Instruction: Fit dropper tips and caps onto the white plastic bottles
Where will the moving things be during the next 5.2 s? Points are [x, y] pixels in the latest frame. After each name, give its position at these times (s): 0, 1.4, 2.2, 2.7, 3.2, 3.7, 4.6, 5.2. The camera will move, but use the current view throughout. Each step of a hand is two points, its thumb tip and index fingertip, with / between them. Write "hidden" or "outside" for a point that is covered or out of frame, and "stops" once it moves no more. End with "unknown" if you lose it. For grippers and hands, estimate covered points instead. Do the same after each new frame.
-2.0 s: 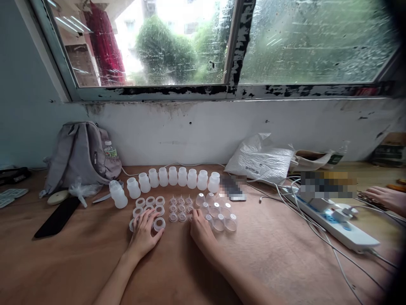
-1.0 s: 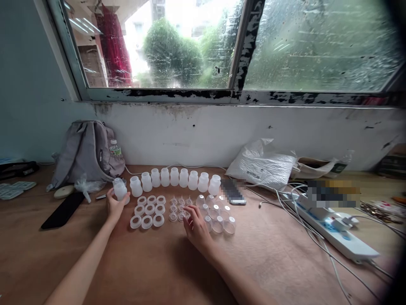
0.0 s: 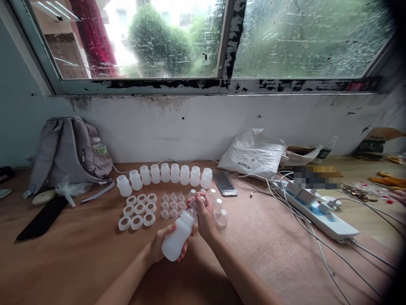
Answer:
white plastic bottle: [176, 239] [174, 231] [166, 236] [166, 237] [164, 236] [165, 234] [165, 217] [162, 230]
white screw collar ring: [188, 218] [176, 210] [173, 216] [172, 217] [172, 217] [173, 214] [169, 206] [170, 209]
clear dropper tip: [192, 208] [179, 200] [178, 206] [178, 208] hidden hidden [172, 203] [175, 200]
left hand: [176, 221]/[192, 232] [173, 221]/[184, 216] [170, 231]/[178, 230] [168, 231]/[179, 235] [167, 226]/[178, 233] [168, 225]/[179, 229] [172, 225]/[168, 212] [163, 222]/[177, 223]
right hand: [197, 195]/[195, 198] [215, 198]/[217, 190] [167, 207]/[170, 208] [166, 207]/[171, 209] [167, 205]/[170, 205] [170, 204]/[181, 209] [168, 209]/[169, 205] [177, 199]/[176, 202]

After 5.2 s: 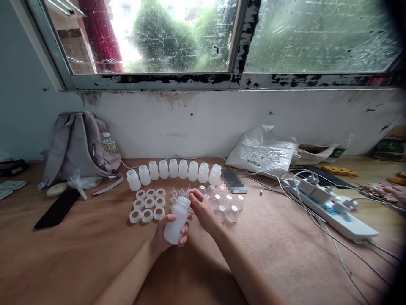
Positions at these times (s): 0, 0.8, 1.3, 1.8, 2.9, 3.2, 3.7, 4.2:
white plastic bottle: [176, 223] [179, 227] [161, 201] [121, 188] stops
white screw collar ring: [183, 202] [189, 205] [190, 197] [178, 219] [171, 215] [172, 216] [136, 199] [128, 204]
clear dropper tip: [187, 195] [193, 199] [195, 195] [181, 214] [176, 214] [177, 214] [175, 217] [173, 220]
left hand: [175, 216]/[189, 218] [179, 220]/[196, 223] [164, 200]/[168, 196] [128, 191]/[118, 185] [174, 219]/[176, 208] [175, 219]/[176, 209] [139, 197]/[138, 188] [133, 201]/[132, 199]
right hand: [189, 194]/[188, 196] [195, 194]/[192, 194] [197, 190]/[193, 188] [181, 214]/[175, 215] [180, 216]/[176, 214] [181, 218]/[176, 214] [177, 219]/[175, 215] [177, 222]/[173, 215]

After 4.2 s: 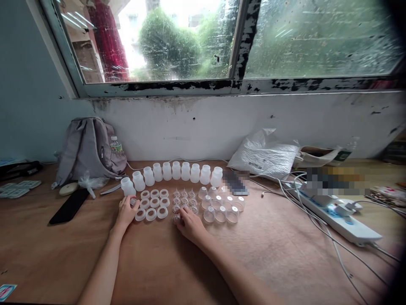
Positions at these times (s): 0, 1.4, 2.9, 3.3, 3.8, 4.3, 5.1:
clear dropper tip: [176, 219] [176, 217] [186, 221] [188, 218] [185, 222] [186, 223] [189, 213]
white screw collar ring: [162, 213] [162, 212] [171, 214] [186, 216] [185, 221] [186, 222] [189, 215]
left hand: [138, 200]/[137, 198] [161, 209]/[163, 208] [171, 219]/[171, 216] [187, 221]/[189, 213] [188, 226]/[190, 218] [191, 232]/[190, 218] [187, 216]/[188, 211]
right hand: [179, 221]/[176, 214] [185, 219]/[183, 217] [189, 222]/[188, 218] [196, 222]/[189, 219] [197, 218]/[190, 213] [198, 218]/[191, 213] [193, 214]/[195, 214]

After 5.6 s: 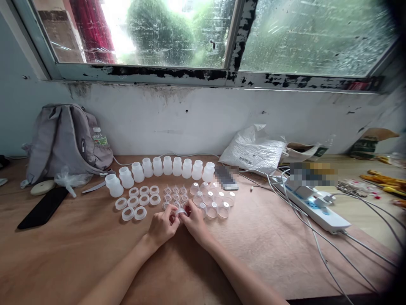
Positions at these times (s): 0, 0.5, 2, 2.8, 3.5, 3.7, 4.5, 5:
white plastic bottle: [114, 186] [114, 186] [114, 186] [140, 187] [163, 203] [164, 203] [164, 203] [166, 206]
clear dropper tip: [181, 212] [181, 213] [183, 203] [186, 201] [185, 202] [186, 201] [185, 203] [187, 206]
white screw collar ring: [180, 213] [180, 215] [178, 202] [180, 200] [179, 201] [179, 201] [179, 203] [181, 206]
left hand: [176, 217]/[177, 212] [176, 218]/[177, 214] [160, 197]/[159, 189] [142, 192]/[134, 181] [162, 207]/[164, 195] [162, 207]/[164, 196] [163, 208]/[165, 196] [165, 212]/[167, 198]
right hand: [183, 214]/[186, 213] [182, 215]/[184, 213] [186, 205]/[186, 210] [189, 203]/[188, 202] [189, 202]/[188, 203] [189, 202]/[188, 206] [188, 205]/[188, 205] [190, 202]/[193, 215]

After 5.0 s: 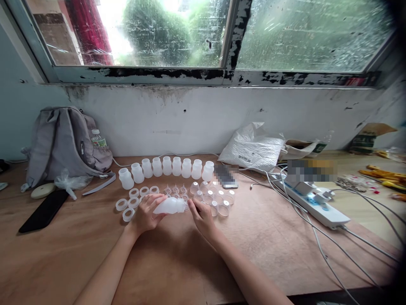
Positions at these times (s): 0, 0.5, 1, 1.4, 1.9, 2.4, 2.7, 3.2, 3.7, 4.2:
white plastic bottle: [166, 206] [168, 210] [174, 220] [176, 219] [179, 217] [168, 201] [170, 204] [173, 211] [173, 217] [174, 215]
clear dropper tip: [187, 205] [189, 201] [193, 204] [194, 201] [195, 205] [184, 185] [187, 190] [193, 199] stops
white screw collar ring: [181, 206] [183, 203] [188, 208] [189, 205] [190, 208] [179, 192] [182, 195] [187, 203] stops
clear plastic cap: hidden hidden hidden hidden hidden [201, 208] [201, 190] [194, 199] [193, 205] [192, 202]
left hand: [165, 212]/[167, 198] [171, 217]/[171, 202] [171, 214]/[181, 221] [179, 222]/[184, 224] [184, 226]/[183, 211] [173, 208]/[166, 196] [173, 211]/[169, 198] [176, 218]/[175, 203] [176, 225]/[176, 211] [177, 220]/[176, 209]
right hand: [190, 202]/[193, 214] [184, 206]/[184, 197] [187, 206]/[181, 196] [186, 205]/[183, 198] [184, 206]/[183, 204] [200, 203]/[203, 199] [208, 186]/[206, 187] [200, 193]/[197, 191] [199, 199]/[196, 204] [195, 200]/[192, 197]

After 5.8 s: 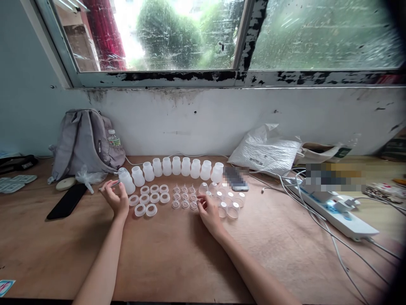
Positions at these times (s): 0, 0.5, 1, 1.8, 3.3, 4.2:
white screw collar ring: [151, 209] [152, 209] [170, 215] [183, 211] [189, 210] [180, 204]
clear dropper tip: [193, 205] [188, 212] [186, 216] [186, 210] [189, 208] [182, 202]
left hand: [122, 184]/[118, 180] [159, 200]/[160, 202] [173, 208]/[176, 210] [180, 216]/[182, 209] [187, 215]/[188, 210] [176, 203]/[179, 199]
right hand: [198, 200]/[196, 199] [189, 209]/[190, 211] [186, 221]/[185, 213] [194, 217]/[184, 208] [191, 209]/[193, 209] [187, 207]/[185, 203]

